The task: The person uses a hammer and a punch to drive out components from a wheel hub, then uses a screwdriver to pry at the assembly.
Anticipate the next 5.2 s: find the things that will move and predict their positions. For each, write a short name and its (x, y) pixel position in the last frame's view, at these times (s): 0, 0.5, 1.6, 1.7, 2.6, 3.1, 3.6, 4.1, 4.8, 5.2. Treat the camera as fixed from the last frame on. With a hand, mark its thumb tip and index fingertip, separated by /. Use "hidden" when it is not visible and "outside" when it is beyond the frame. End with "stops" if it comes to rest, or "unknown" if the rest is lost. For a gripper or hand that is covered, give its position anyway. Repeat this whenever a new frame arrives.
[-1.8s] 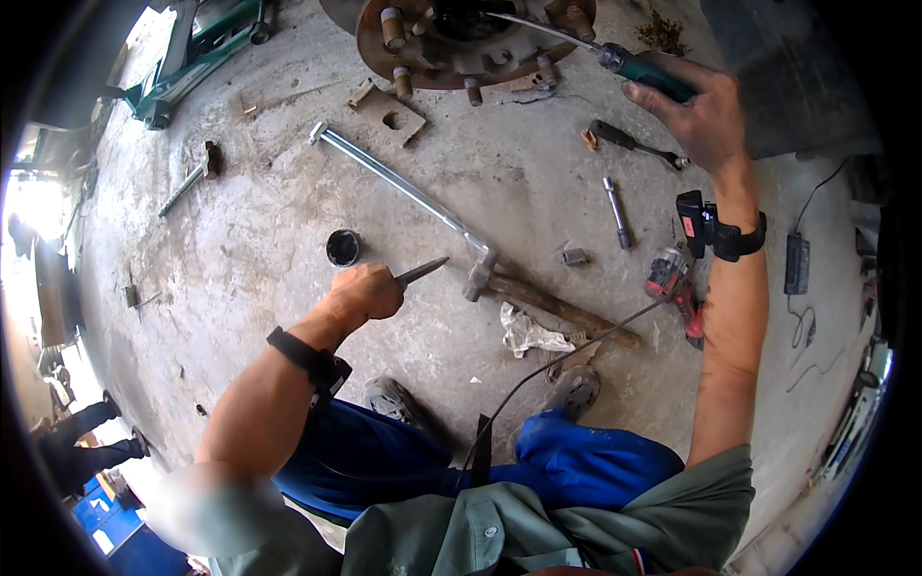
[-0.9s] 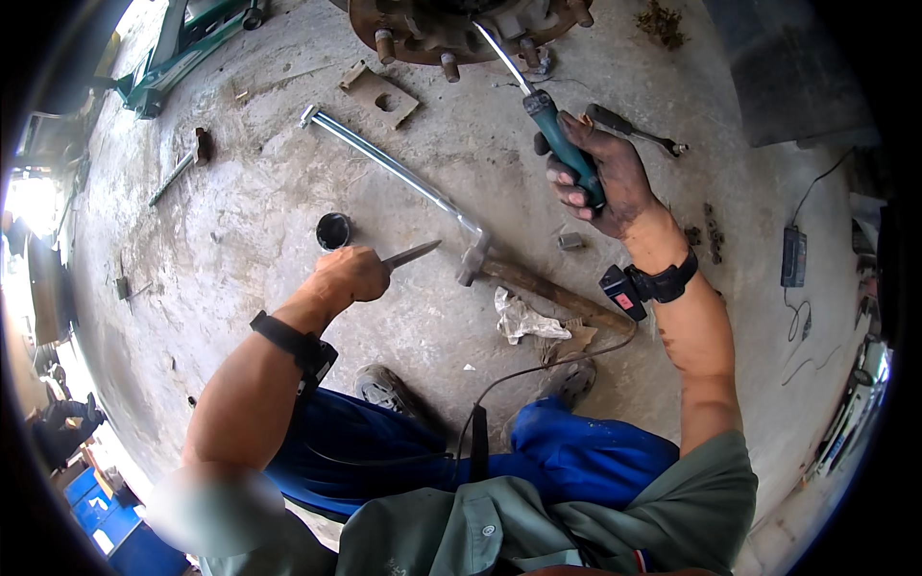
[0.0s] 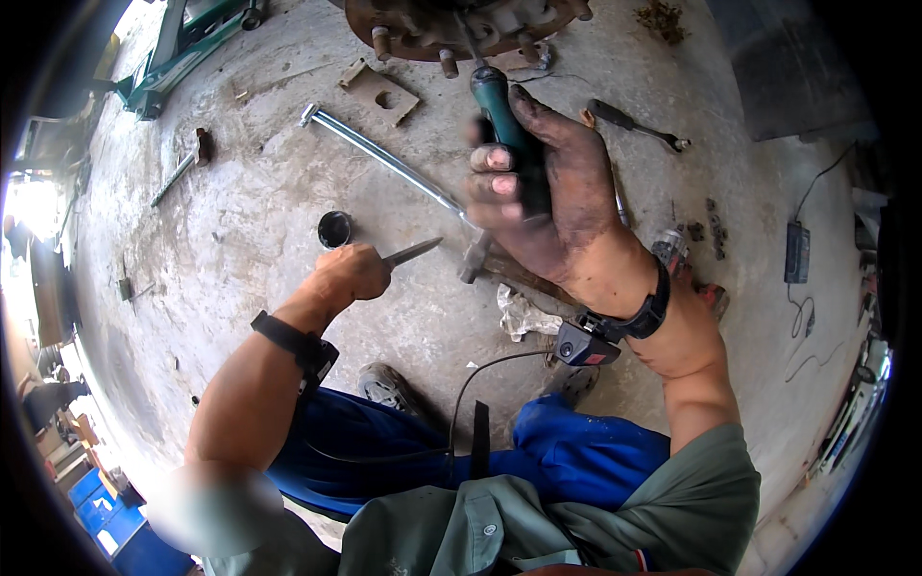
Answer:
green-handled screwdriver: (490, 92) (510, 95) (544, 79) (554, 70) (573, 77) (632, 57) (579, 62) (539, 103) (498, 101) (493, 94)
left hand: (393, 262)/(363, 278) (392, 261)/(362, 280) (387, 264)/(358, 285) (387, 264)/(357, 285) (382, 270)/(356, 285) (379, 270)/(351, 284) (380, 268)/(352, 285) (382, 266)/(353, 285) (377, 274)/(359, 279) (383, 265)/(356, 281)
right hand: (521, 94)/(472, 127) (536, 101)/(507, 136) (582, 76)/(568, 100) (609, 69)/(584, 90) (577, 104)/(582, 84) (600, 50)/(612, 19) (574, 82)/(595, 93) (562, 108)/(548, 139) (516, 109)/(488, 148) (507, 94)/(486, 138)

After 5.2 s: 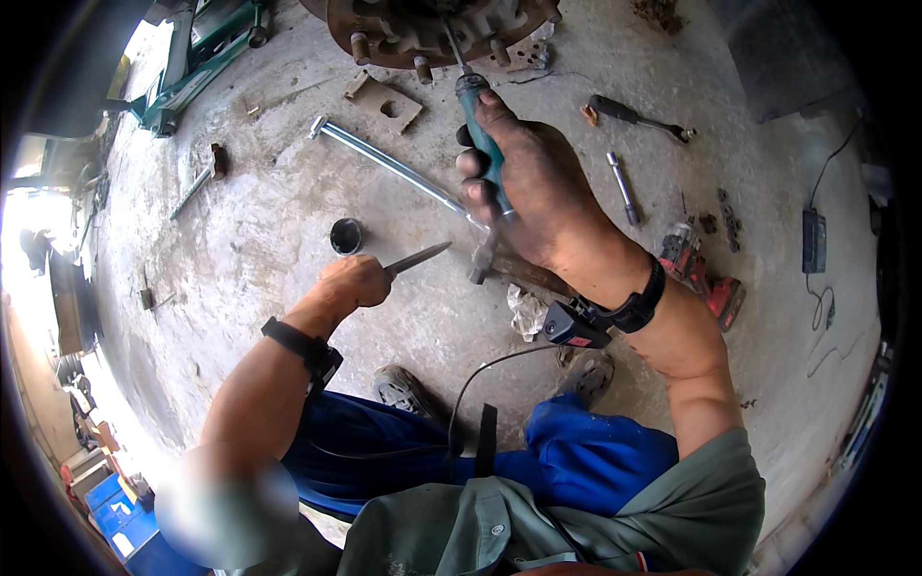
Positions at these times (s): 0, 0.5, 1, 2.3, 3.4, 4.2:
green-handled screwdriver: (473, 95) (468, 98) (477, 84) (551, 37) (555, 91) (575, 62)
right hand: (486, 95)/(470, 138) (470, 109)/(464, 150) (483, 83)/(473, 117) (559, 58)/(574, 34) (574, 112)/(581, 159) (583, 90)/(592, 84)

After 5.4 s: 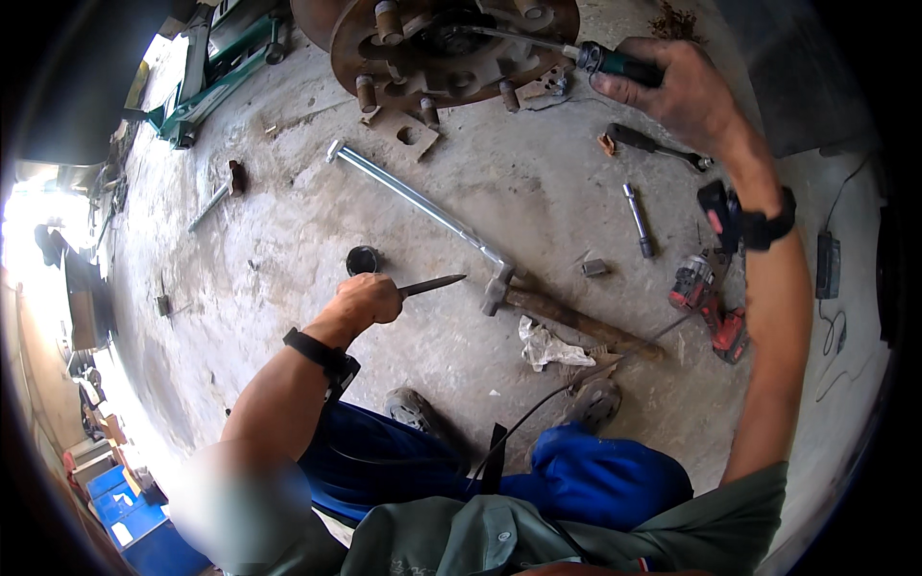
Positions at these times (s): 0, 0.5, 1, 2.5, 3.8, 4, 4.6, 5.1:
green-handled screwdriver: (594, 58) (552, 128) (527, 138) (505, 153) (466, 154) (469, 156) stops
flat steel pry bar: (425, 287) (429, 284) (433, 291) (460, 223) (558, 196) (552, 176) (543, 150) (559, 134)
left hand: (400, 296)/(384, 301) (398, 300)/(392, 299) (402, 305)/(401, 302) (485, 232)/(452, 294) (525, 258)/(506, 278) (529, 264)/(505, 282) (531, 270)/(502, 278) (532, 275)/(506, 277)
right hand: (602, 86)/(617, 68) (550, 167)/(579, 188) (512, 186)/(543, 214) (495, 163)/(494, 190) (594, 221)/(590, 227) (591, 202)/(596, 199) (579, 166)/(607, 174) (577, 176)/(604, 191)

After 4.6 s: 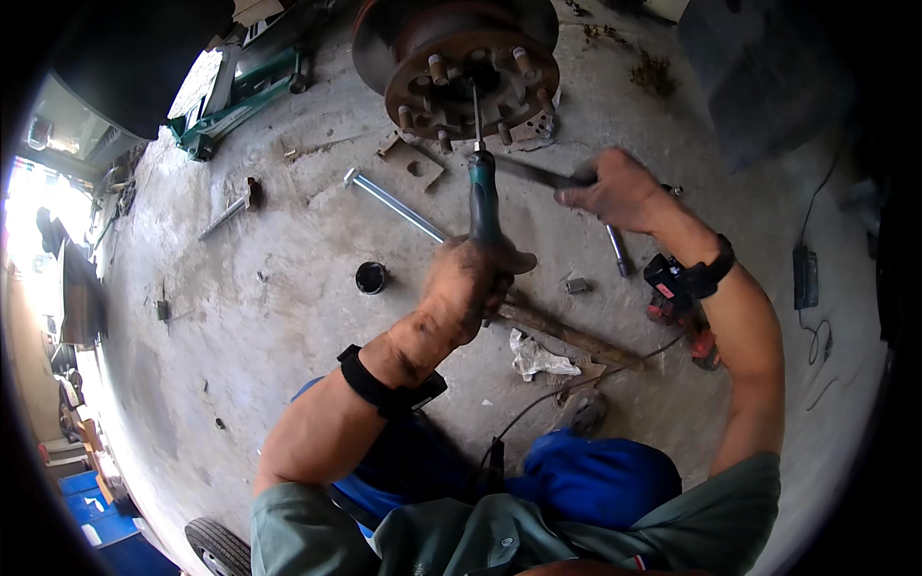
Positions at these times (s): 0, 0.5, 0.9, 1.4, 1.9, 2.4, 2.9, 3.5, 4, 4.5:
green-handled screwdriver: (481, 170) (486, 171) (494, 169) (486, 163) (496, 170) (496, 165) (492, 151) (489, 159) (430, 148) (408, 143)
flat steel pry bar: (536, 174) (549, 163) (554, 186) (547, 148) (571, 165) (558, 210) (572, 122) (556, 183) (509, 180) (522, 170)
left hand: (526, 259)/(504, 264) (527, 265)/(508, 264) (535, 264)/(514, 263) (532, 262)/(510, 264) (537, 263)/(512, 263) (542, 257)/(521, 258) (540, 259)/(518, 258) (525, 242)/(499, 247) (430, 219)/(419, 211) (394, 210)/(393, 203)
right hand: (564, 185)/(586, 193) (562, 194)/(584, 208) (568, 210)/(590, 216) (562, 198)/(586, 208) (582, 198)/(603, 206) (576, 222)/(604, 227) (574, 185)/(599, 193) (563, 212)/(589, 222) (532, 221)/(555, 228) (539, 214)/(563, 233)

